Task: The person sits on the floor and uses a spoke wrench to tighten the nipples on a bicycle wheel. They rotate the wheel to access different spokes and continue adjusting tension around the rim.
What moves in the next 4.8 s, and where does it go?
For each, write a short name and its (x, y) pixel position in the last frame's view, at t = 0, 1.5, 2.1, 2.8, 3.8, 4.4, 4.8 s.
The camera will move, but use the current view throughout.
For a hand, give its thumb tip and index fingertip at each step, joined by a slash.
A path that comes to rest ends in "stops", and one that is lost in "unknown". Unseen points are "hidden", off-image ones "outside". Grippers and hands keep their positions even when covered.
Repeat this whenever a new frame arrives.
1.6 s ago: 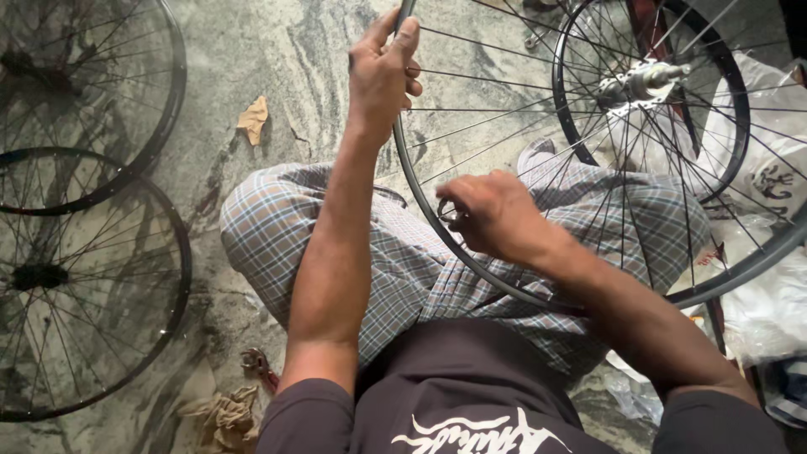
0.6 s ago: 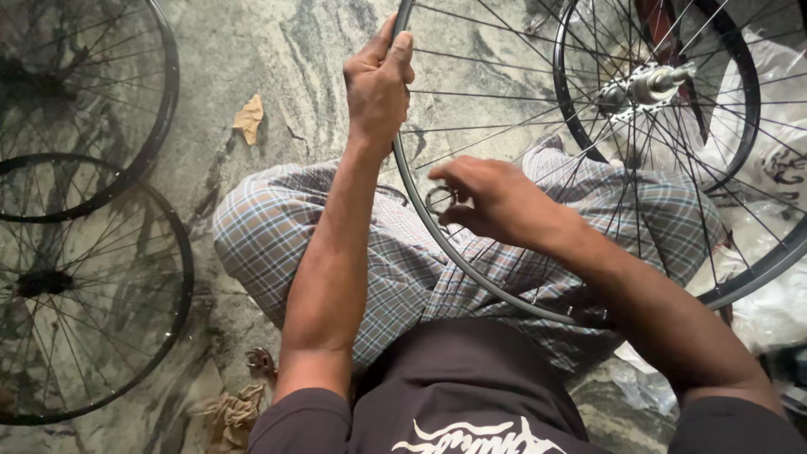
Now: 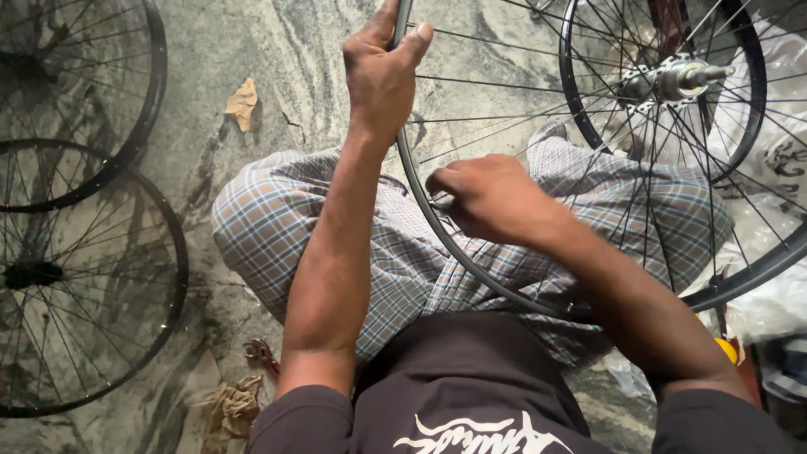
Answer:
small ring-shaped metal spoke wrench: (440, 201) (443, 198) (444, 202) (438, 206) (439, 207) (443, 207) (454, 212)
left hand: (429, 28)/outside (422, 32)/outside (425, 27)/outside (423, 30)/outside (425, 38)/outside (421, 40)/outside (443, 46)/(416, 4)
right hand: (459, 205)/(442, 191) (441, 208)/(443, 189) (450, 228)/(432, 192) (451, 199)/(443, 190) (461, 197)/(457, 187) (452, 203)/(442, 190) (467, 241)/(467, 224)

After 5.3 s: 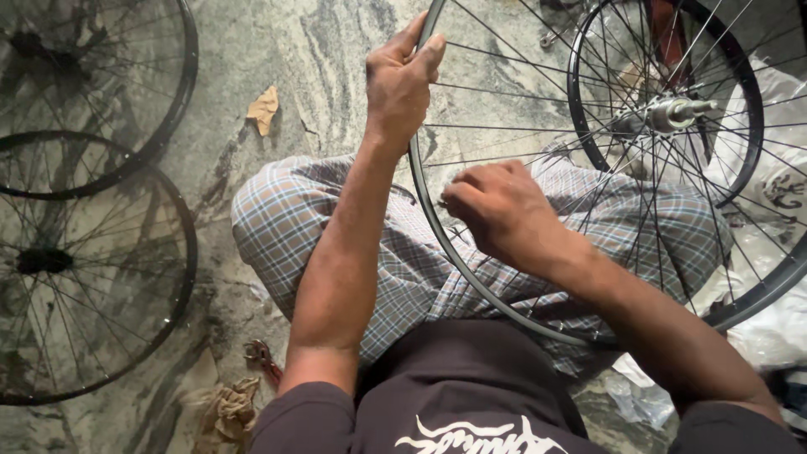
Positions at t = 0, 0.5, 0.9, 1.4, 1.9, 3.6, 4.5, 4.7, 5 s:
black spoked bicycle wheel with silver hub: (656, 119) (665, 115) (663, 115) (656, 117) (653, 116) (390, 87) (368, 65) (370, 49) (349, 44)
small ring-shaped metal spoke wrench: (448, 202) (440, 202) (440, 207) (440, 207) hidden hidden outside stops
left hand: (440, 37)/(433, 3) (443, 38)/(436, 2) (442, 37)/outside (445, 38)/(436, 7) (441, 43)/(423, 3) outside (371, 70)/(332, 26) (346, 111)/(303, 57) (301, 123)/(257, 77)
right hand: (450, 207)/(447, 197) (464, 201)/(461, 196) (456, 200)/(453, 193) (446, 211)/(439, 193) (443, 207)/(454, 209) (392, 117)/(387, 99) outside outside outside

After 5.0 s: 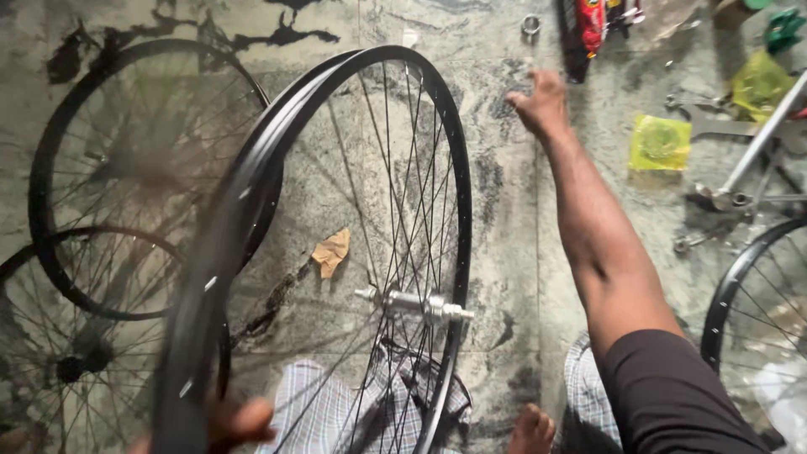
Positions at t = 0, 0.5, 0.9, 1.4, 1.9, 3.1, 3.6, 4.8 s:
black spoked bicycle wheel with silver hub: (378, 298) (360, 272) (341, 263) (359, 297) (377, 278) (403, 424) (396, 415) (388, 422)
small ring-shaped metal spoke wrench: (531, 26) (495, 28) (482, 107) (448, 304) hidden hidden hidden hidden
left hand: (297, 429)/(260, 356) (292, 356)/(255, 300) (288, 390)/(241, 328) (378, 328)/(346, 276) (401, 273)/(372, 234) outside/(402, 400) (454, 452)/(373, 387) outside/(374, 399)
right hand: (503, 91)/(526, 65) (484, 94)/(500, 52) (478, 188)/(476, 172) (475, 175)/(478, 162) (474, 222)/(465, 185) (440, 371)/(423, 349) (397, 363)/(389, 337) (425, 371)/(403, 354)

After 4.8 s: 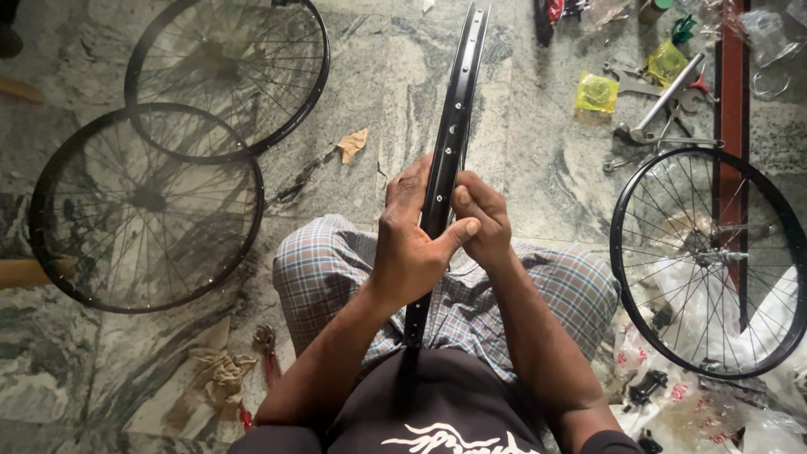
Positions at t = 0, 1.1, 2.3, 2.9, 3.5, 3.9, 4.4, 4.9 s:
black spoked bicycle wheel with silver hub: (445, 183) (452, 179) (440, 177) (443, 185) (434, 183) (443, 197) (436, 199) (436, 198)
left hand: (473, 226)/(443, 161) (484, 232)/(440, 165) (471, 232)/(424, 164) (477, 231)/(428, 168) (468, 225)/(416, 163) (477, 240)/(427, 173) (461, 229)/(425, 168) (467, 226)/(416, 161)
right hand: (461, 194)/(444, 190) (451, 229)/(440, 199) (450, 220)/(451, 204) (456, 217)/(447, 194) (453, 207)/(443, 188) (438, 213)/(456, 208) (455, 211)/(455, 205) (459, 210)/(445, 202)

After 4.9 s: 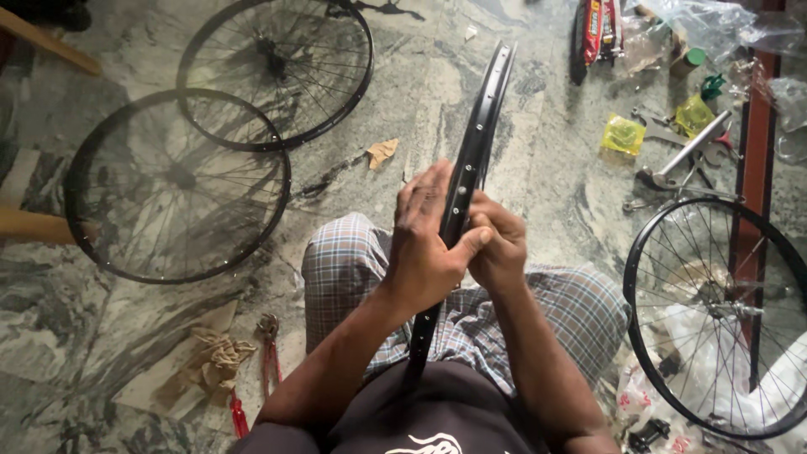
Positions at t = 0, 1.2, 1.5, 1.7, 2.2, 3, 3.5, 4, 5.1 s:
left hand: (484, 232)/(445, 165) (488, 241)/(453, 173) (496, 245)/(452, 177) (494, 241)/(455, 177) (494, 241)/(457, 179) (492, 242)/(453, 177) (486, 237)/(442, 172) (496, 163)/(454, 110) (472, 166)/(454, 135)
right hand: (477, 218)/(464, 209) (465, 241)/(461, 229) (446, 233)/(454, 220) (477, 242)/(467, 231) (471, 239)/(455, 221) (480, 232)/(459, 219) (458, 224)/(464, 208) (459, 234)/(444, 215) (449, 247)/(446, 223)

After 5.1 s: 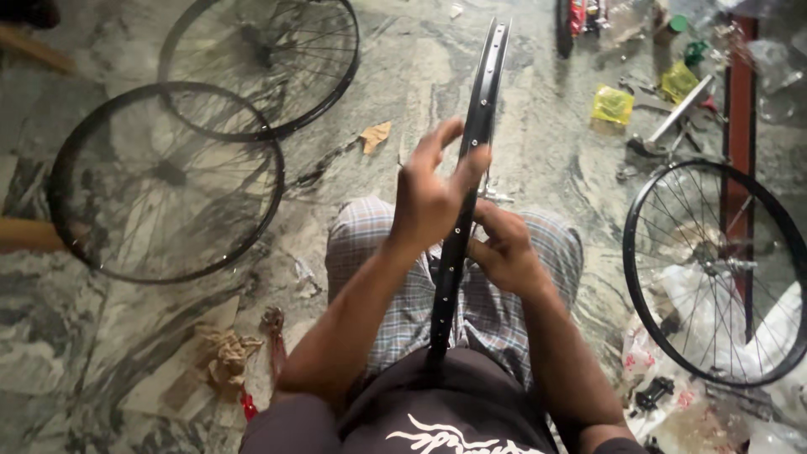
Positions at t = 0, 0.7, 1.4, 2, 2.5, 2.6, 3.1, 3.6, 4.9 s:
black spoked bicycle wheel with silver hub: (467, 195) (497, 184) (495, 183) (505, 186) (498, 190) (498, 193) (509, 193) (509, 190) (503, 195)
small ring-shaped metal spoke wrench: hidden hidden hidden (514, 204) hidden hidden hidden hidden (525, 186)
left hand: (483, 158)/(461, 124) (514, 240)/(490, 169) (519, 219)/(488, 153) (521, 230)/(506, 179) (516, 229)/(492, 164) (518, 225)/(493, 161) (533, 236)/(505, 167) (534, 237)/(503, 165) (519, 241)/(501, 177)
right hand: (457, 241)/(454, 217) (499, 231)/(492, 220) (481, 246)/(481, 238) (516, 220)/(517, 209) (496, 215)/(497, 203) (498, 211)/(495, 194) (480, 211)/(489, 206) (495, 206)/(502, 199) (517, 204)/(522, 197)

